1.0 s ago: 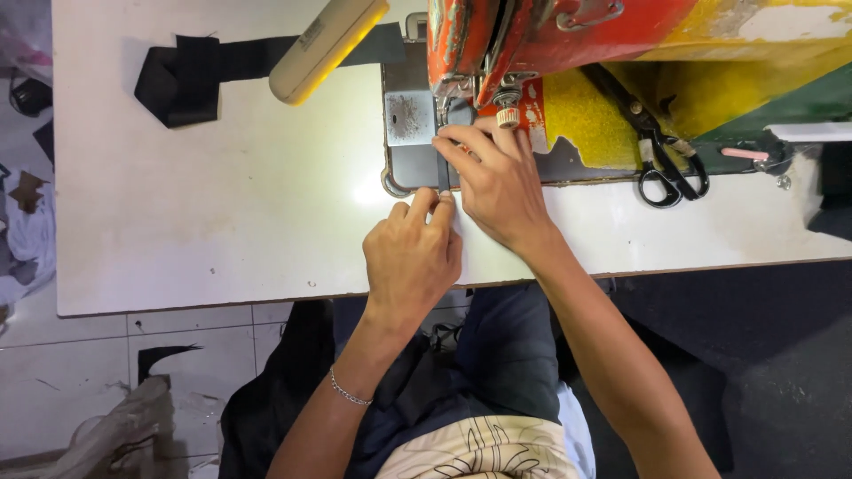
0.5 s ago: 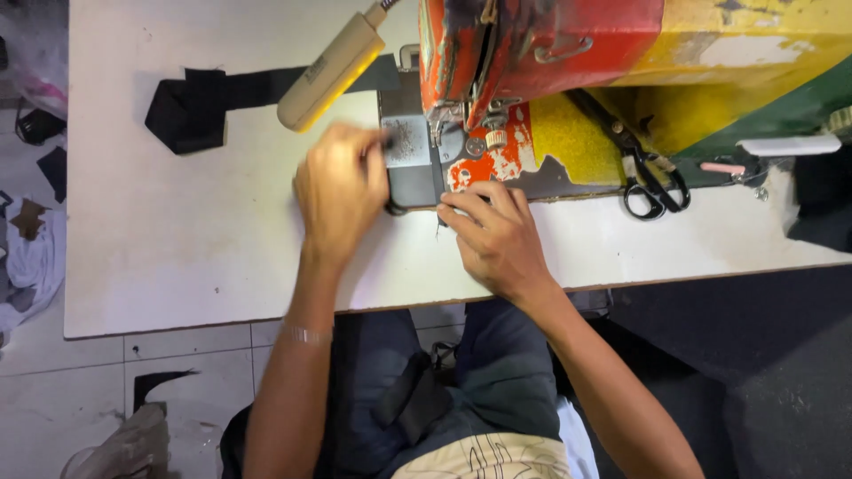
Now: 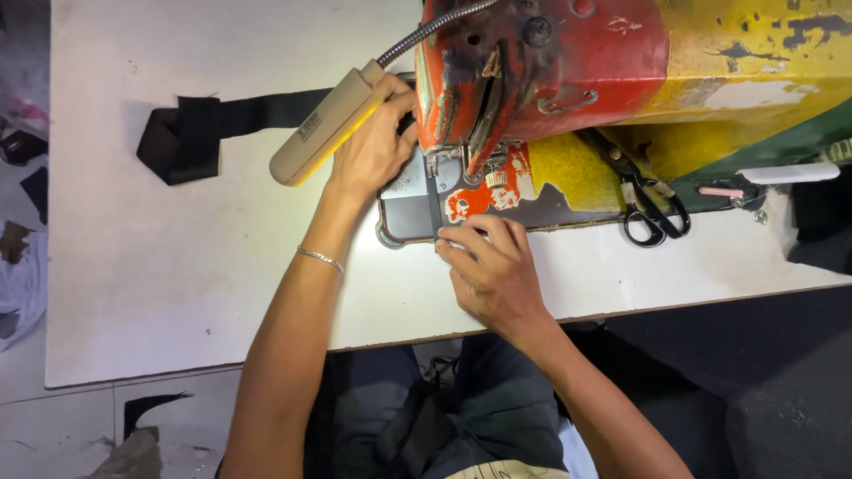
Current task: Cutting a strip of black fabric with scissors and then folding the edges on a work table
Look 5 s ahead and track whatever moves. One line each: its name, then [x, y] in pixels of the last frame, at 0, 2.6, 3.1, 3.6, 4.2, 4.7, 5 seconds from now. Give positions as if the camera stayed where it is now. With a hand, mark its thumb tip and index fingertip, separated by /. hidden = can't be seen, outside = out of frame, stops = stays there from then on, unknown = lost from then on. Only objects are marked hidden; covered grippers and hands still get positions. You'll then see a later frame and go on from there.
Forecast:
wide black fabric strip: [213, 122] [213, 122] [216, 199] [274, 236] [270, 244] [373, 247] [392, 257]
narrow black sewn strap: [433, 197] hidden [235, 66] stops
right hand: [462, 254]/[441, 248] [456, 247]/[437, 217] [451, 239]/[433, 211] [443, 241]/[430, 216] [379, 291]/[374, 261] [548, 261]/[544, 256] [533, 265]/[531, 260]

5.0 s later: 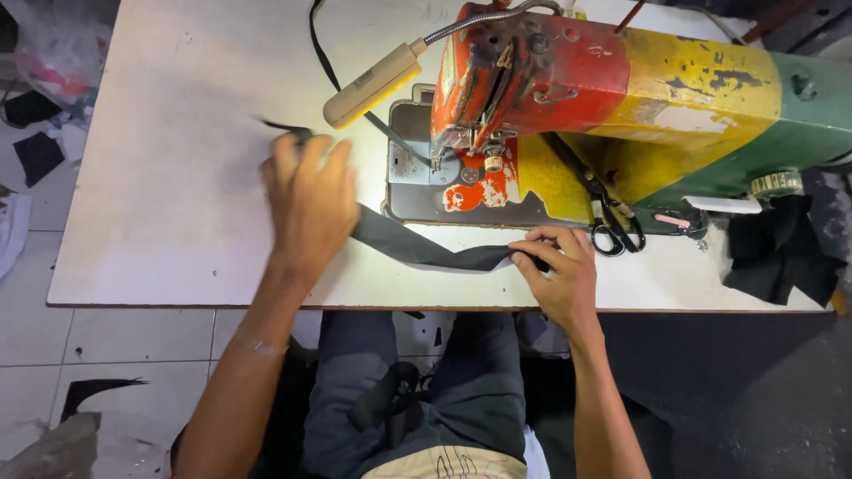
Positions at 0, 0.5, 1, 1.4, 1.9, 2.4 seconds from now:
wide black fabric strip: [393, 239] [405, 230] [402, 224] [397, 225] [406, 217] [429, 242]
narrow black sewn strap: [326, 67] [424, 57] [408, 53] [394, 43] [380, 49] [380, 49]
left hand: [346, 170]/[351, 145] [432, 125]/[436, 94] [426, 125]/[429, 111] [420, 119]/[426, 104] [371, 117]/[368, 111] [277, 231]/[273, 178]
right hand: [514, 251]/[513, 245] [516, 248]/[515, 241] [522, 242]/[522, 237] [522, 244]/[522, 240] [545, 248]/[541, 242] [628, 253]/[615, 238]

